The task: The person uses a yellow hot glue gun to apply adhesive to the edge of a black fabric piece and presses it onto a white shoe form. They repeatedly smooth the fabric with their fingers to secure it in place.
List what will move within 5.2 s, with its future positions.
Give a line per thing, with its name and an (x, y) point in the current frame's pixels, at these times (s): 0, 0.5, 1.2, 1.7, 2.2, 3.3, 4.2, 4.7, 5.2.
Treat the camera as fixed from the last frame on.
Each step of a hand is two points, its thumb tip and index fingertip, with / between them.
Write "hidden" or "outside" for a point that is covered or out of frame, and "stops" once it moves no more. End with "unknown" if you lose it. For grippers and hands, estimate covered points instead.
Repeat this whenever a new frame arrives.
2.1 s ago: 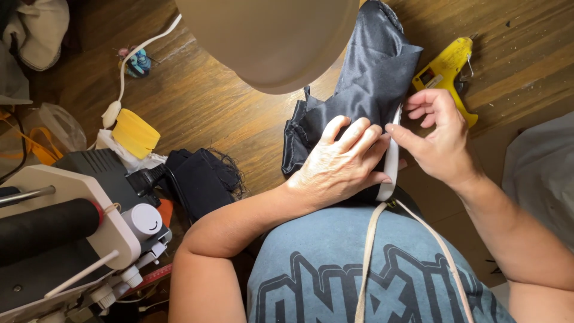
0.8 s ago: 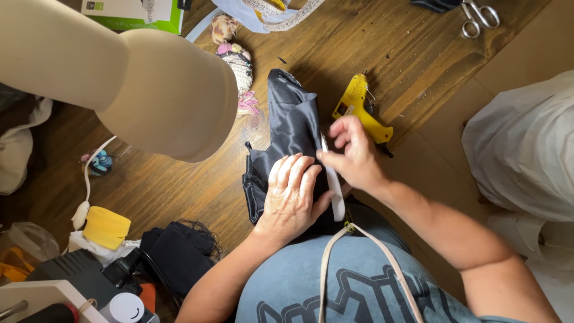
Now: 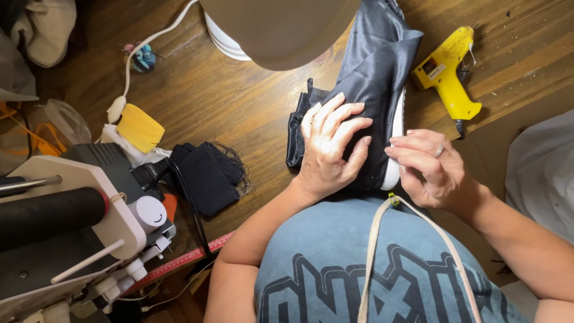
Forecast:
shoe covered in black satin fabric: (370, 94) (369, 95) (371, 96) (371, 98) (370, 96) (368, 106) stops
left hand: (366, 137)/(367, 123) (369, 139)/(368, 123) (380, 179)/(375, 118) (386, 178)/(379, 118) (386, 179)/(386, 123) (394, 83)/(388, 74) (381, 61)/(380, 33) (372, 79)/(346, 60) (408, 73)/(392, 11)
right hand: (399, 164)/(399, 155) (393, 175)/(386, 165) (401, 188)/(389, 180) (389, 180)/(383, 171) (382, 176)/(388, 157) (389, 125)/(397, 111) (400, 71)/(411, 66) (406, 38)/(412, 35) (393, 45)/(403, 35)

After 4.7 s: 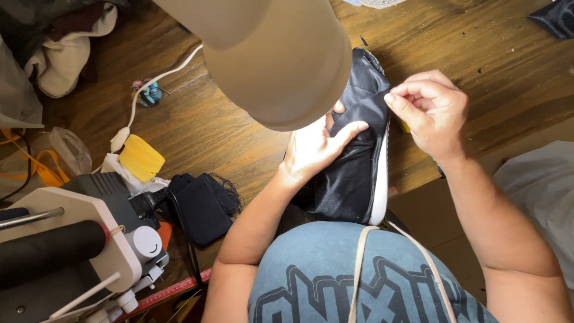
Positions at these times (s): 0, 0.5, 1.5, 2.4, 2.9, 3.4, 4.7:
shoe covered in black satin fabric: (355, 145) (354, 150) (351, 148) (350, 147) (348, 149) (347, 151) (345, 153)
yellow hot glue gun: (405, 126) (405, 126) (484, 114) (447, 115) (448, 114) (448, 110) (438, 110)
left hand: (360, 127)/(337, 109) (391, 124)/(376, 72) (379, 102)/(375, 94) (358, 126)/(360, 129) (358, 127)/(360, 130) (359, 128)/(360, 130) (368, 110)/(363, 112)
right hand: (390, 92)/(395, 90) (379, 97)/(387, 90) (458, 130)/(476, 121) (431, 127)/(434, 119) (430, 123)/(438, 121) (431, 117)/(439, 120) (435, 127)/(461, 106)

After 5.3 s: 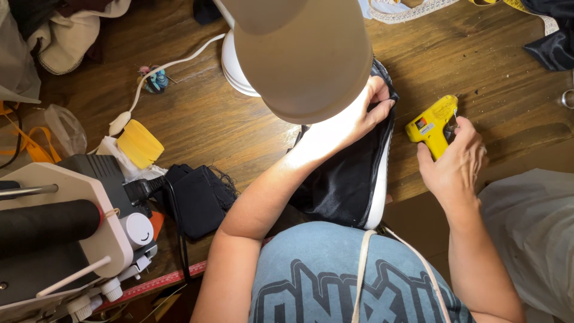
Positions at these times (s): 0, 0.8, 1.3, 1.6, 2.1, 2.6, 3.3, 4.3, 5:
left hand: (389, 103)/(375, 108) (387, 97)/(378, 96) (384, 97)/(378, 83) (386, 103)/(374, 86) (382, 120)/(359, 121) (382, 118)/(363, 121) (383, 117)/(389, 88) (392, 92)/(402, 48) (392, 95)/(397, 45)
right hand: (422, 150)/(460, 121) (396, 126)/(392, 108) (386, 114)/(401, 96) (387, 99)/(400, 89) (390, 98)/(395, 95) (392, 94)/(402, 98) (385, 124)/(406, 95) (393, 97)/(394, 91) (395, 94)/(393, 90)

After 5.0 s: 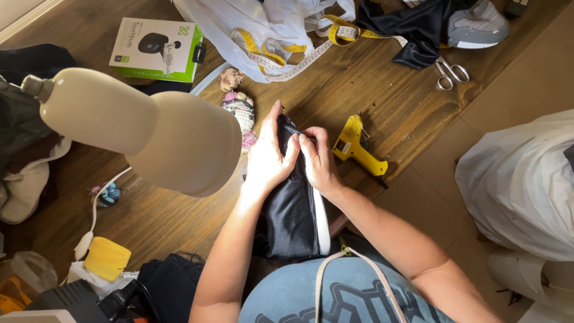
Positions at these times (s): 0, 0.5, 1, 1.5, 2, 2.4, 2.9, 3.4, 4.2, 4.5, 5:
shoe covered in black satin fabric: (291, 188) (292, 190) (292, 193) (295, 197) (293, 195) (291, 195) (287, 194) (286, 196) (284, 208) (268, 221) (256, 218)
left hand: (295, 138)/(281, 102) (296, 139)/(283, 106) (295, 139)/(285, 107) (300, 141)/(291, 112) (294, 145)/(281, 119) (320, 218)/(315, 195) (318, 219)/(314, 194) (305, 218)/(304, 200) (320, 264)/(296, 250) (310, 248)/(295, 247) (276, 244)/(276, 243)
right hand: (305, 134)/(305, 130) (304, 141)/(305, 132) (302, 163)/(309, 138) (311, 180)/(319, 157) (322, 202)/(328, 178) (383, 207)/(384, 208) (333, 184)/(336, 174) (342, 179)/(344, 182) (310, 252)/(335, 225) (300, 261)/(330, 232) (307, 243)/(311, 227)

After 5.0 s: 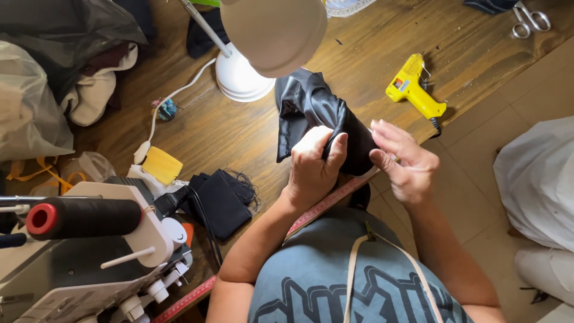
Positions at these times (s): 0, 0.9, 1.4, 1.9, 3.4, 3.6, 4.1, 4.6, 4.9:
shoe covered in black satin fabric: (321, 118) (321, 120) (303, 130) (313, 132) (313, 135) (317, 131) (314, 128) (328, 118) (335, 120)
left hand: (343, 137)/(339, 143) (357, 136)/(344, 141) (299, 185)/(291, 179) (280, 167)/(272, 173) (288, 160)/(287, 157) (296, 155)/(294, 151) (269, 175)/(270, 171) (294, 158)/(297, 153) (334, 141)/(327, 103)
right hand: (366, 151)/(372, 137) (364, 185)/(362, 183) (383, 177)/(382, 174) (388, 148)/(385, 147) (302, 129)/(298, 94) (314, 131)/(311, 85) (345, 164)/(346, 150) (354, 165)/(353, 153) (356, 170)/(355, 171)

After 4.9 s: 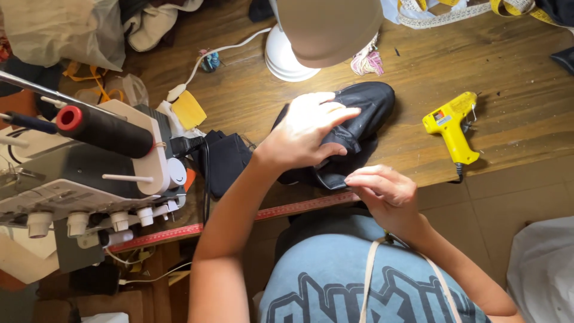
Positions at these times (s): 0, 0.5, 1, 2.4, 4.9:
shoe covered in black satin fabric: (345, 130) (335, 129) (331, 127) (341, 130) (341, 130)
left hand: (343, 150)/(351, 111) (302, 168)/(307, 166) (311, 161)/(307, 157) (336, 165)/(334, 167) (317, 169)/(298, 150)
right hand: (349, 185)/(347, 184) (363, 147)/(357, 141) (351, 139)/(352, 139) outside (404, 143)/(407, 110)

